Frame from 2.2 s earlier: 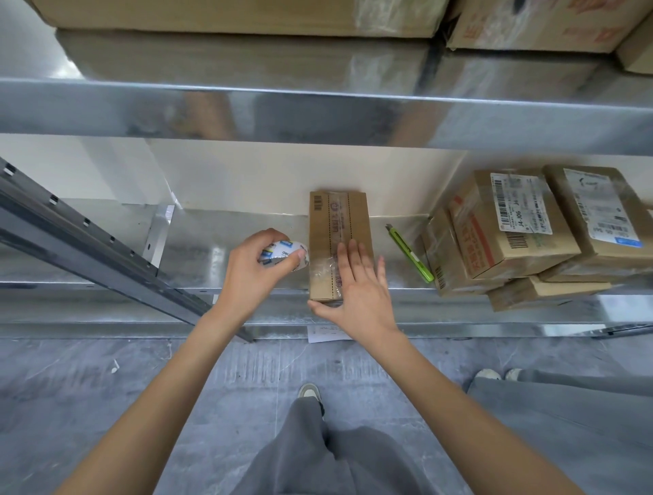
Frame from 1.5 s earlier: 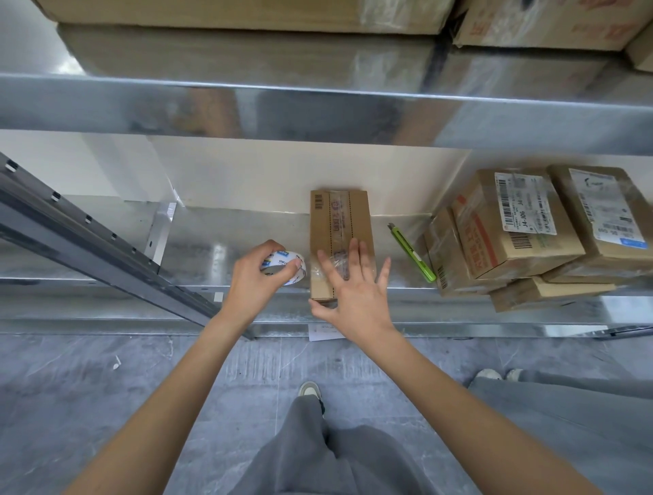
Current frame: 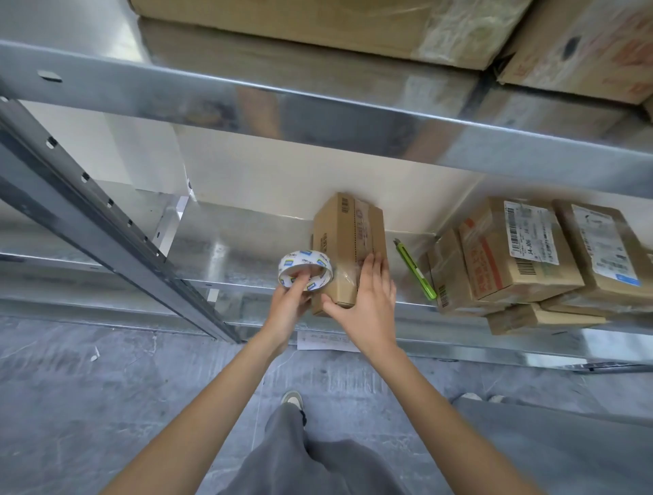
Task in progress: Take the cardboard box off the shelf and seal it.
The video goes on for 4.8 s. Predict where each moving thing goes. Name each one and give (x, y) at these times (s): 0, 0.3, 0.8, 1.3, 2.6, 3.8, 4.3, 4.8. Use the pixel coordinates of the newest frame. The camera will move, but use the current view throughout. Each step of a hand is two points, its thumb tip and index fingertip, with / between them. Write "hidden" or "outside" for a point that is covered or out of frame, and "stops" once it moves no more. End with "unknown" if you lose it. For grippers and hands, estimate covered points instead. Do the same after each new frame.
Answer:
long cardboard box with black logo: (347, 250) (333, 252) stops
roll of clear tape: (305, 270) (335, 263) (324, 259) (325, 259) (307, 260) stops
green utility knife: (415, 270) (415, 270) (415, 270) (415, 270) (415, 270) (376, 313) (364, 312) (362, 311)
left hand: (317, 271)/(318, 267) (313, 263)/(326, 247) (295, 251)/(315, 238) (315, 266)/(316, 222) (345, 270)/(321, 261) (340, 268)/(325, 269) stops
right hand: (320, 294)/(369, 253) (334, 283)/(363, 247) (325, 284)/(357, 244) (304, 303)/(338, 258) (315, 310)/(334, 255) (367, 298)/(354, 274) (357, 296)/(343, 276) (355, 295)/(341, 275)

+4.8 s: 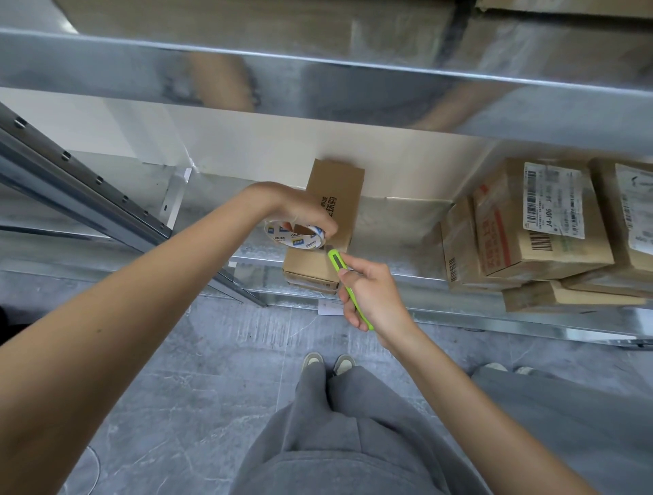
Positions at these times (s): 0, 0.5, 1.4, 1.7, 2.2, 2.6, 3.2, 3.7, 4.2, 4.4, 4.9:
roll of clear tape: (296, 234) (296, 233) (296, 232) (295, 233) (295, 233) (295, 233) (285, 240) (304, 226) (312, 210) (312, 209) (283, 199)
green utility knife: (350, 288) (351, 288) (392, 235) (387, 231) (377, 254) stops
left hand: (327, 238)/(315, 241) (326, 238)/(316, 241) (326, 237)/(318, 246) (325, 239)/(318, 248) (326, 239)/(316, 241) (325, 240)/(317, 244) (308, 219)/(314, 227) (321, 203)/(324, 192) (324, 205)/(323, 212) (325, 202)/(321, 208) (295, 206)/(289, 212)
right hand: (344, 271)/(332, 249) (344, 272)/(332, 251) (400, 243)/(399, 234) (390, 234)/(406, 227) (326, 246)/(348, 224) (336, 244)/(349, 223) (340, 217)/(337, 211) (329, 197)/(325, 200) (329, 191)/(329, 197) (329, 191)/(328, 194) (319, 193)/(331, 186)

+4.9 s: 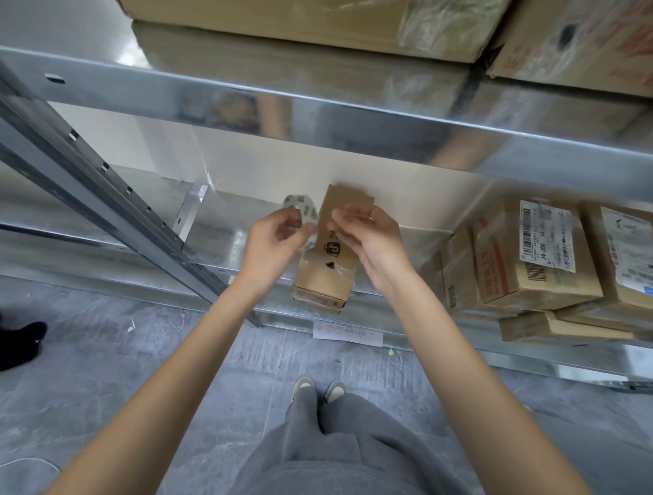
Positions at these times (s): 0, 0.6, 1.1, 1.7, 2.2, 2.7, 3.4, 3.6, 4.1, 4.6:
long cardboard box with black logo: (334, 248) (336, 242) (328, 244) (328, 246) (329, 250) (330, 259) stops
roll of clear tape: (301, 218) (245, 243) stops
left hand: (310, 226)/(304, 231) (249, 262)/(248, 247) (313, 238)/(316, 216) (315, 236)/(317, 216) (321, 244)/(318, 219) (318, 245)/(320, 223) (320, 244)/(325, 222) (325, 255)/(324, 237) (309, 253)/(311, 231) (310, 254)/(312, 231)
right hand: (334, 215)/(345, 210) (297, 283)/(343, 237) (333, 280)/(357, 205) (330, 313)/(349, 247) (359, 263)/(373, 221) (331, 240)/(348, 214) (353, 298)/(370, 236) (360, 285)/(366, 225) (360, 242)/(373, 219) (346, 317)/(355, 263)

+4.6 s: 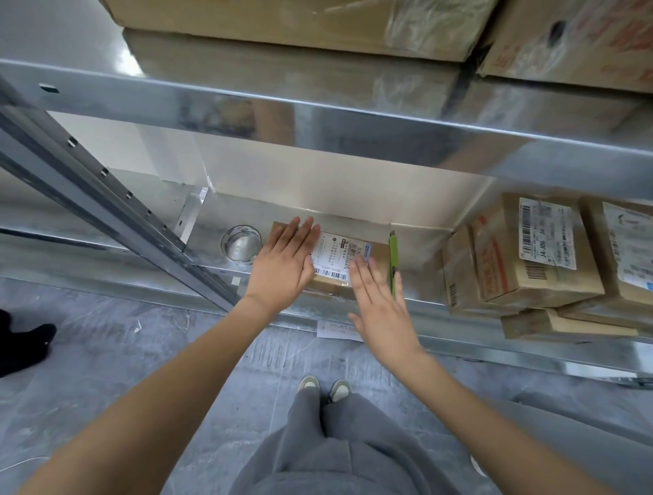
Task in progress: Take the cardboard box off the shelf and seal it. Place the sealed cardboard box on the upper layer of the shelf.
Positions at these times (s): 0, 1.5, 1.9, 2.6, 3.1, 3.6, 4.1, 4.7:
long cardboard box with black logo: (329, 261) (331, 248) (334, 248) (392, 308) (531, 303) outside outside outside
left hand: (308, 255)/(311, 232) (308, 239)/(299, 212) (272, 239)/(293, 241) (318, 331)/(340, 330) (459, 342)/(484, 322) unknown
right hand: (346, 317)/(354, 263) (353, 265)/(371, 234) (379, 262)/(392, 250) (484, 346)/(486, 320) outside unknown

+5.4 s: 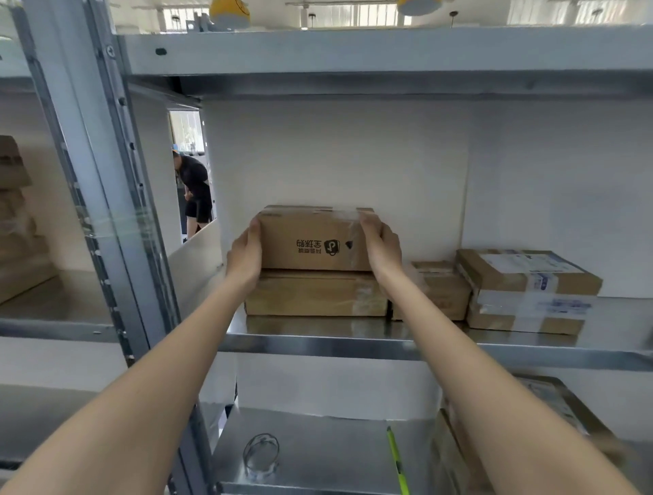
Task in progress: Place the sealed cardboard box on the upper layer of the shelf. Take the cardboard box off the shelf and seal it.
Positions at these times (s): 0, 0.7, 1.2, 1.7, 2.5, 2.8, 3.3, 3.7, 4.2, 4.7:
long cardboard box with black logo: (314, 239) (296, 237) (296, 237) (296, 237) (296, 237) hidden hidden hidden hidden hidden
roll of clear tape: (261, 455) (261, 455) (261, 455) (261, 455) (261, 455) (261, 455) (261, 455) (261, 455) (259, 462) (314, 429)
small cardboard box with red print and white label: (474, 439) (474, 439) (484, 424) (473, 415) (343, 429) (340, 440) (341, 433) (342, 445) stops
left hand: (250, 218)/(254, 222) (316, 306)/(325, 282) (451, 409)/(445, 405) (458, 398)/(479, 404) (324, 421)/(314, 437) (316, 434)/(307, 442) (303, 400)/(315, 412) (315, 425)/(321, 418) (260, 475)/(276, 443) (312, 409)/(311, 402)
right hand: (365, 212)/(364, 225) (410, 260)/(411, 256) (534, 417)/(517, 414) (506, 399)/(502, 393) (348, 394)/(347, 399) (344, 405)/(356, 405) (371, 395)/(367, 416) (364, 433)/(368, 429) (353, 435)/(369, 416) (319, 405)/(318, 400)

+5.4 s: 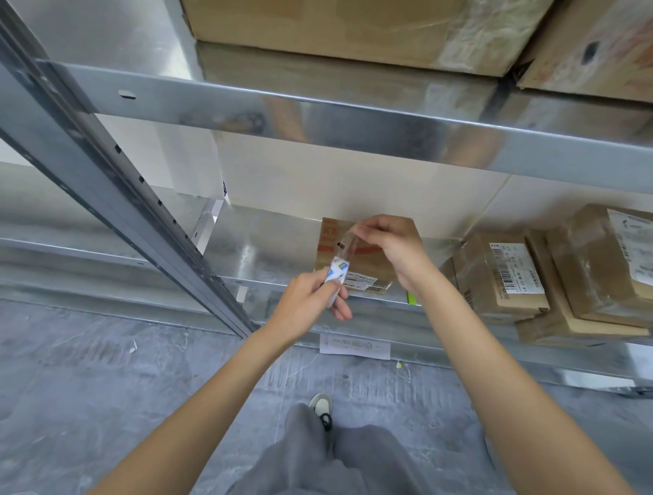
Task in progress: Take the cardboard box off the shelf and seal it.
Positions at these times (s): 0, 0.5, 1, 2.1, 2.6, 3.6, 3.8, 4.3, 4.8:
roll of clear tape: (336, 278) (336, 286) (336, 297) (313, 287) (311, 285) (308, 223) (325, 237) (324, 236) (283, 246)
small cardboard box with red print and white label: (356, 257) (356, 257) (356, 257) (356, 265) (354, 269) (320, 265) (328, 267) (337, 266) (335, 267)
left hand: (338, 278)/(343, 299) (339, 285)/(346, 313) (338, 279)/(346, 304) (332, 280)/(334, 244) (332, 279)/(336, 244) (310, 229)/(305, 222) (317, 241)/(320, 226) (309, 235)/(317, 223) (267, 249)/(273, 235)
right hand: (355, 231)/(353, 230) (357, 206)/(355, 206) (348, 207)/(347, 208) (368, 237)/(365, 237) (343, 275)/(357, 232) (326, 260)/(340, 248) (332, 264)/(344, 252) (341, 252)/(365, 223) (343, 253)/(366, 225)

